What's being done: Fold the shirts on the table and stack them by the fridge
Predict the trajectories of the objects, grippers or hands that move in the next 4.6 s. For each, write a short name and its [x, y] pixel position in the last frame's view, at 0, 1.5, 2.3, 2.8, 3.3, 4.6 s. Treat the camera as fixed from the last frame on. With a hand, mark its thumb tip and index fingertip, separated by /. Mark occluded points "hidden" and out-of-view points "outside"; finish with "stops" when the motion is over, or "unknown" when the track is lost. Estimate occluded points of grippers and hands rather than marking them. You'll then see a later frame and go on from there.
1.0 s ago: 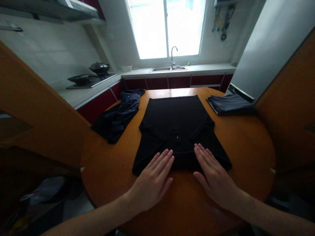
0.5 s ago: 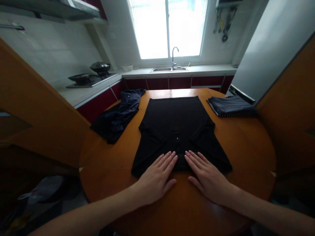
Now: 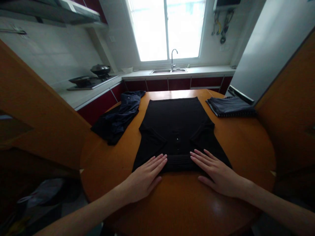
black polo shirt: [177, 133] [177, 133] [177, 133] [177, 133] [178, 133] [178, 125]
left hand: [160, 176]/[170, 160] [182, 185]/[184, 157] [155, 177]/[166, 164] [151, 178]/[163, 163] [144, 169]/[165, 162] [151, 128]/[154, 128]
right hand: [200, 176]/[189, 158] [187, 177]/[179, 156] [207, 169]/[195, 156] [213, 173]/[200, 160] [216, 168]/[201, 162] [207, 125]/[204, 127]

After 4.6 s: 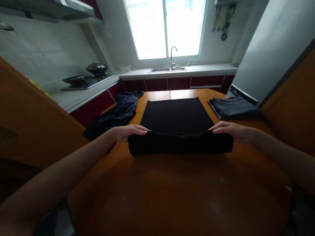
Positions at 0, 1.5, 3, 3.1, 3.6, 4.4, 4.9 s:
black polo shirt: [178, 130] [175, 122] [174, 120] [174, 120] [174, 118] [176, 165] [176, 164]
left hand: [147, 135]/[151, 134] [152, 115]/[150, 116] [166, 118]/[164, 111] [163, 117]/[161, 111] [145, 136]/[152, 130] [116, 220]/[133, 206] [149, 151]/[148, 150]
right hand: [211, 132]/[207, 133] [197, 111]/[197, 113] [181, 117]/[183, 111] [182, 116]/[185, 111] [205, 133]/[197, 126] [236, 201]/[220, 183] [192, 144]/[192, 144]

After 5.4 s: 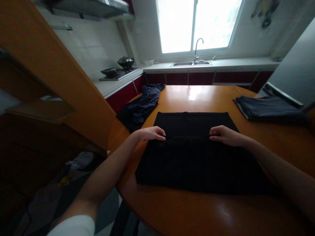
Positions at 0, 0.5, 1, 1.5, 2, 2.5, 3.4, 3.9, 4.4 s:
left hand: [167, 141]/[164, 140] [163, 139]/[162, 137] [194, 159]/[198, 141] [186, 144]/[191, 138] [186, 146]/[195, 137] [185, 155]/[196, 147] [185, 155]/[196, 147] [194, 162]/[204, 149] [193, 160]/[200, 146]
right hand: [208, 139]/[213, 140] [210, 140]/[213, 141] [200, 150]/[195, 136] [220, 140]/[222, 142] [226, 135]/[225, 133] [258, 181]/[259, 187] [258, 162]/[255, 164] [217, 152]/[216, 137] [217, 144]/[213, 130]

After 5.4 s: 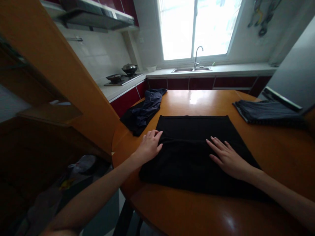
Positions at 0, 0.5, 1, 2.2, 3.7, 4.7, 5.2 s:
black polo shirt: [197, 156] [199, 154] [198, 153] [200, 153] [195, 129] [195, 133] [194, 132]
left hand: [162, 142]/[164, 132] [194, 155]/[196, 139] [163, 152]/[164, 138] [146, 177]/[160, 173] [165, 120]/[163, 121] [191, 128]/[189, 121] [165, 124]/[164, 117]
right hand: [210, 154]/[206, 141] [199, 152]/[196, 138] [230, 151]/[227, 138] [270, 194]/[253, 183] [226, 119]/[225, 120] [196, 126]/[197, 120] [218, 124]/[220, 117]

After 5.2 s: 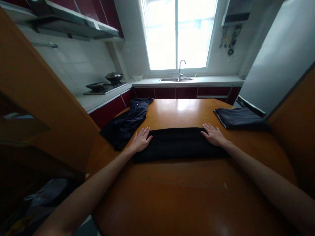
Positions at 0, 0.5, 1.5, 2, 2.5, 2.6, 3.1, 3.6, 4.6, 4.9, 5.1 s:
left hand: [151, 136]/[150, 128] [180, 142]/[180, 134] [179, 138]/[179, 130] [179, 138]/[178, 130] [179, 138]/[178, 130] [179, 138]/[178, 130] [179, 138]/[178, 130] [177, 138]/[176, 131] [171, 139]/[170, 131] [174, 137]/[173, 130] [165, 136]/[164, 129]
right hand: [202, 132]/[203, 125] [180, 142]/[180, 134] [179, 136]/[177, 129] [197, 130]/[197, 124] [185, 140]/[187, 132] [189, 143]/[190, 135] [198, 131]/[201, 123] [179, 137]/[178, 129] stops

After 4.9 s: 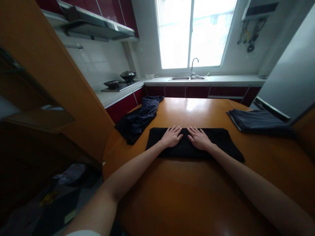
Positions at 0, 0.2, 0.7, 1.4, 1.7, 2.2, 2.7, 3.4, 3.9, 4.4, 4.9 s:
black polo shirt: [191, 143] [191, 143] [191, 143] [191, 143] [191, 143] [190, 141] [190, 142] [186, 140] [187, 140] [171, 135] [163, 141]
left hand: [183, 135]/[183, 128] [175, 133]/[174, 126] [168, 132]/[167, 126] [190, 136]/[188, 128] [190, 135]/[188, 127] [190, 135]/[189, 128] [190, 135]/[189, 128] [204, 128]/[205, 118] [205, 129]/[201, 116] [170, 118]/[170, 108] [157, 137]/[159, 124]
right hand: [188, 136]/[187, 128] [188, 135]/[187, 128] [188, 135]/[187, 128] [195, 132]/[195, 127] [214, 130]/[215, 125] [218, 130]/[221, 130] [219, 132]/[221, 130] [206, 133]/[206, 121] [223, 120]/[218, 121] [184, 147]/[191, 128] [188, 155]/[175, 139]

